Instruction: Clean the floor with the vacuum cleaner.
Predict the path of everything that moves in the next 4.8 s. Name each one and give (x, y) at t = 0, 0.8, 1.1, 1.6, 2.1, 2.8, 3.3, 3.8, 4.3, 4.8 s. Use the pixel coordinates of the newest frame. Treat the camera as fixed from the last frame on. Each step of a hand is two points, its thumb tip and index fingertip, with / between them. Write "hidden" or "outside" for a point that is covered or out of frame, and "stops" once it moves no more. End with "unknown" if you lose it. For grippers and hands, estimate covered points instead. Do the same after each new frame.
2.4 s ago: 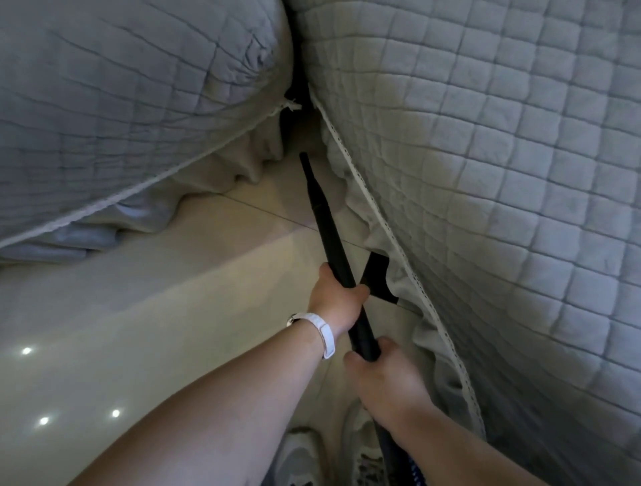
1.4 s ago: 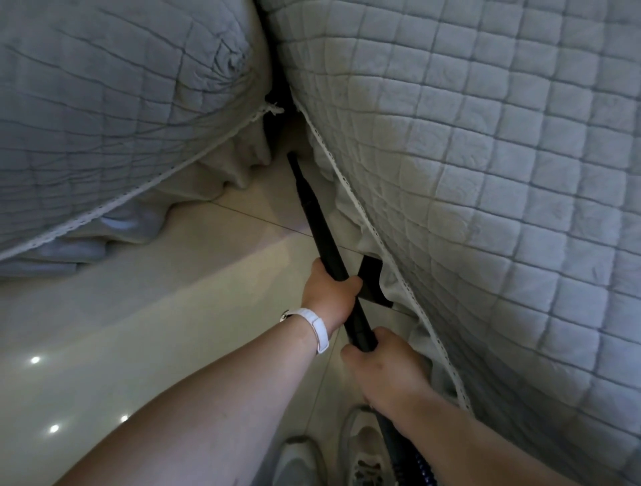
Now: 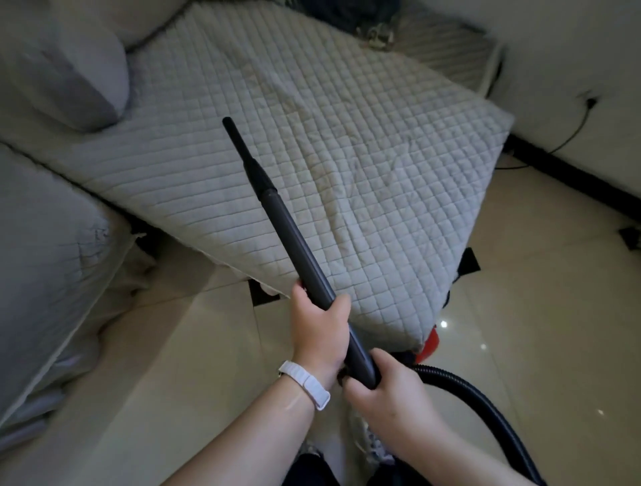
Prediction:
black vacuum wand with hose: (317, 284) outside outside outside outside outside outside outside outside outside
black tapered nozzle adapter: (259, 179) outside outside outside outside outside outside outside outside outside
narrow black nozzle tip: (236, 138) outside outside outside outside outside outside outside outside outside
red and black canister vacuum cleaner: (425, 347) (425, 347) (425, 347) (425, 347) (431, 332) hidden hidden hidden hidden hidden
left hand: (342, 296)/(329, 286) outside/(639, 354) outside outside outside outside outside outside outside outside
right hand: (349, 382)/(366, 388) outside outside outside outside outside outside outside outside outside

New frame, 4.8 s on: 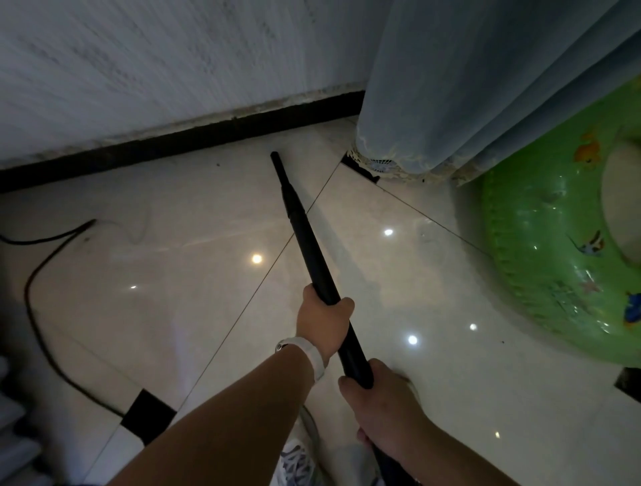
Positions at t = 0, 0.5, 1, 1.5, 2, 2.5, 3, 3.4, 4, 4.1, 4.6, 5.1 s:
black vacuum wand with hose: (329, 296) (352, 316) (402, 386) (444, 444) (429, 425) (362, 410) (252, 406) (106, 458) outside outside outside (214, 436)
black tapered nozzle adapter: (292, 200) (318, 206) (401, 256) (451, 317) (425, 299) (324, 280) (146, 272) outside outside outside outside (115, 447)
narrow black nozzle tip: (279, 167) (306, 169) (401, 213) (455, 278) (426, 260) (312, 237) (102, 223) outside outside outside outside (70, 459)
left hand: (350, 297)/(336, 288) (371, 321)/(359, 309) (421, 404)/(407, 384) (455, 456)/(441, 430) (443, 438)/(426, 415) (383, 410)/(363, 396) (280, 396)/(264, 398) (147, 448)/(133, 453) outside outside outside (220, 425)/(219, 430)
right hand: (344, 376)/(354, 384) (361, 407)/(372, 417) outside outside outside outside outside outside outside outside outside (274, 449)/(279, 440)

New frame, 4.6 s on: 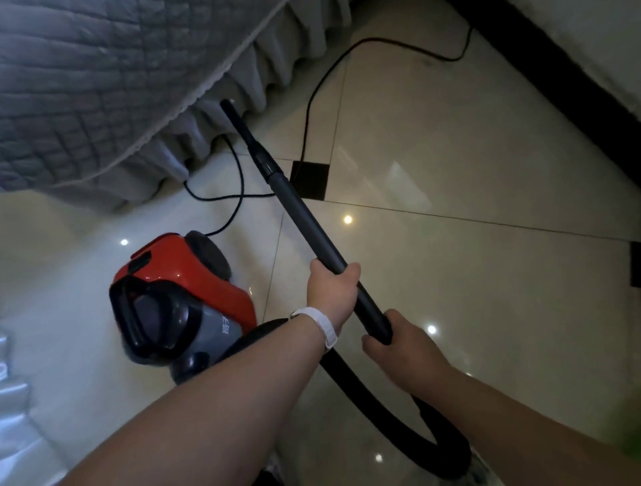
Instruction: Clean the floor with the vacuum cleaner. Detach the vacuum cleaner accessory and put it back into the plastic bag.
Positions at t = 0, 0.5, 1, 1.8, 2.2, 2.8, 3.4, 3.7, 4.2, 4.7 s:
black vacuum wand with hose: (330, 258) (344, 237) (363, 235) (377, 225) (392, 230) stops
black tapered nozzle adapter: (264, 161) (299, 165) (329, 158) (360, 145) (376, 146) stops
narrow black nozzle tip: (238, 121) (280, 137) (317, 129) (355, 111) (364, 111) stops
left hand: (354, 262)/(343, 264) (362, 238)/(348, 240) (380, 242)/(366, 239) (378, 251)/(365, 245) (346, 253)/(339, 233) (230, 279)/(233, 251) (132, 270)/(136, 256) (130, 265)/(134, 253) (140, 259)/(152, 245) (139, 255)/(151, 245)
right hand: (365, 335)/(382, 338) (364, 293)/(371, 294) (376, 293)/(385, 285) (381, 278)/(394, 269) (356, 254)/(362, 238) (281, 275)/(272, 245) (147, 337)/(145, 304) (112, 339)/(128, 316) (112, 333)/(117, 315) (109, 335)/(114, 314)

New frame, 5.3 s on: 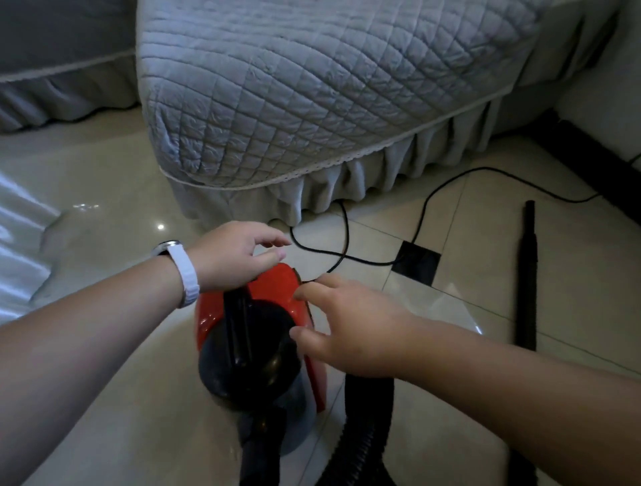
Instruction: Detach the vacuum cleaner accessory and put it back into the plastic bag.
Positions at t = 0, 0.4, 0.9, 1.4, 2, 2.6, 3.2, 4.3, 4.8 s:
black vacuum wand with hose: (525, 341) (525, 341) (525, 341) (542, 355) (611, 376) outside (496, 312) (414, 263) (365, 243)
black tapered nozzle adapter: (528, 251) (528, 251) (528, 251) (558, 255) outside outside outside (533, 325) (484, 309)
narrow black nozzle tip: (529, 216) (529, 216) (529, 216) (569, 227) outside outside outside hidden hidden
left hand: (286, 251)/(290, 243) (418, 295)/(412, 271) (534, 352)/(535, 321) (519, 406)/(509, 376) (545, 438)/(526, 417) (519, 373)/(512, 362) (398, 274)/(403, 263) (426, 272)/(424, 258) (516, 317)/(519, 303)
right hand: (289, 327)/(292, 295) (476, 330)/(469, 289) (588, 388)/(577, 354) (565, 411)/(537, 381) (558, 423)/(541, 393) (559, 375)/(559, 356) (561, 344)/(574, 335) (544, 335)/(557, 328) (529, 334)/(536, 323)

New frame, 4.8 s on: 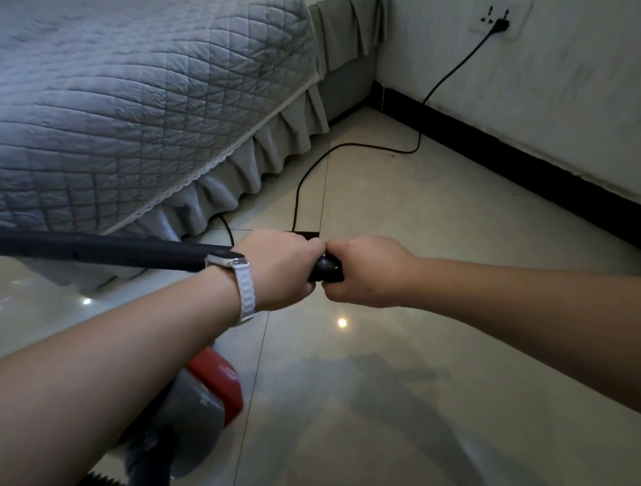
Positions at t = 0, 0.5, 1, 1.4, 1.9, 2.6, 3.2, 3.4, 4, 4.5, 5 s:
black vacuum wand with hose: (170, 256) (161, 252) (154, 269) (161, 278) (218, 269) (338, 289) (338, 289) (351, 290) stops
black tapered nozzle adapter: (339, 269) (338, 269) (329, 276) (324, 265) (392, 270) (462, 292) (456, 293) (430, 284) (288, 248) (267, 266) (266, 271)
narrow black nozzle tip: hidden hidden hidden (428, 253) (482, 262) (554, 289) (466, 272) (435, 266) (340, 247) (312, 260) (309, 262)
left hand: (318, 269)/(315, 257) (297, 264)/(288, 258) (286, 280)/(281, 277) (283, 285)/(281, 280) (309, 286)/(308, 281) (391, 322)/(390, 320) (396, 318)/(394, 301) (398, 304)/(398, 277) (290, 263)/(285, 249) (280, 267)/(265, 265) (273, 285)/(263, 281)
right hand: (327, 279)/(330, 268) (328, 288)/(335, 281) (327, 291)/(334, 281) (335, 269)/(343, 259) (387, 278)/(392, 269) (456, 302)/(461, 296) (449, 303)/(454, 296) (427, 294)/(432, 287) (318, 265)/(325, 256) (302, 268)/(321, 267) (298, 262)/(317, 262)

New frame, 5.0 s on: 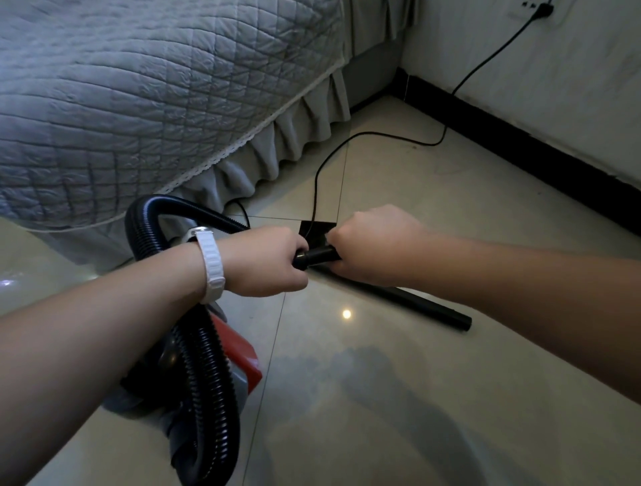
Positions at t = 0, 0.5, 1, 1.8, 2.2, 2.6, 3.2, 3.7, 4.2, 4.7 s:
black tapered nozzle adapter: (293, 261) (270, 249) (301, 201) hidden hidden hidden hidden hidden hidden hidden
narrow black nozzle tip: (335, 253) (380, 239) (347, 195) hidden hidden hidden hidden hidden hidden hidden
left hand: (299, 275)/(289, 270) (277, 260)/(266, 258) (334, 205)/(319, 212) unknown
right hand: (325, 252)/(344, 253) (379, 245)/(391, 249) (337, 218)/(345, 223) unknown

